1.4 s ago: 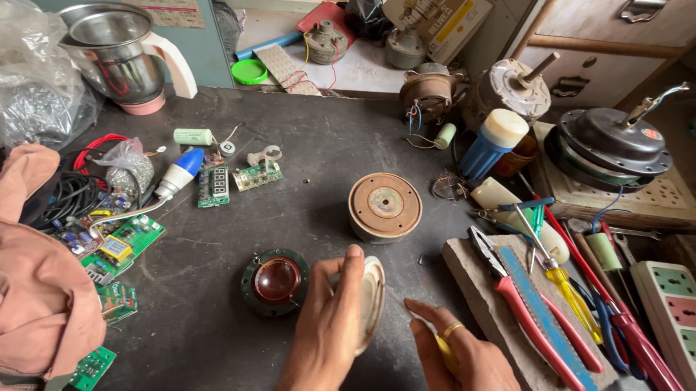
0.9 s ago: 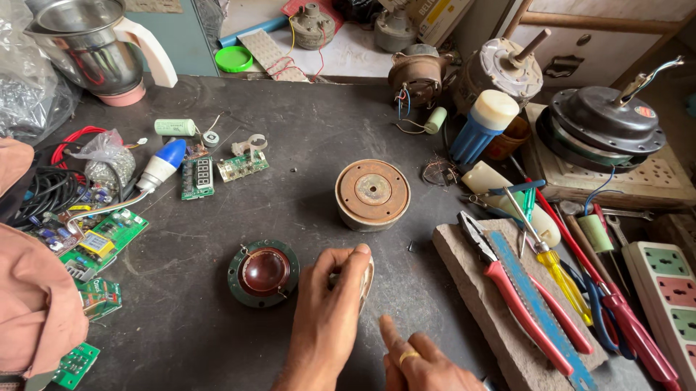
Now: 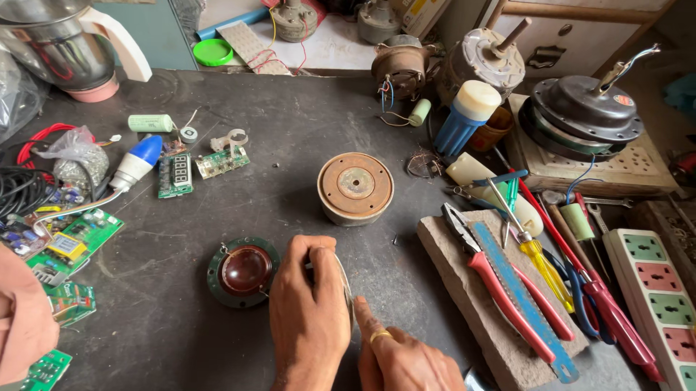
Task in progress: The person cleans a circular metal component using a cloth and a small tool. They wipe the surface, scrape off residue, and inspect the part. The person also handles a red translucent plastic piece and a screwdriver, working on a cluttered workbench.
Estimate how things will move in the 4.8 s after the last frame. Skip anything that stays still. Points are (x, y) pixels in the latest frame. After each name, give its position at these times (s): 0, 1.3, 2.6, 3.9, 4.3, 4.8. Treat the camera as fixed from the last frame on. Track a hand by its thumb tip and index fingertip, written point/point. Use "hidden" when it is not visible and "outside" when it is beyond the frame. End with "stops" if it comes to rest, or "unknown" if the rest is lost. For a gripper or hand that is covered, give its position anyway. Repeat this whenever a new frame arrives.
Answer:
round whitish metal cover: (339, 288) (340, 297) (318, 274) (340, 274) (342, 281) (336, 284)
right hand: (377, 354)/(366, 304) (371, 343)/(358, 294) (383, 341)/(369, 305) (382, 341)/(370, 306) (393, 341)/(379, 315) (397, 351)/(381, 336)

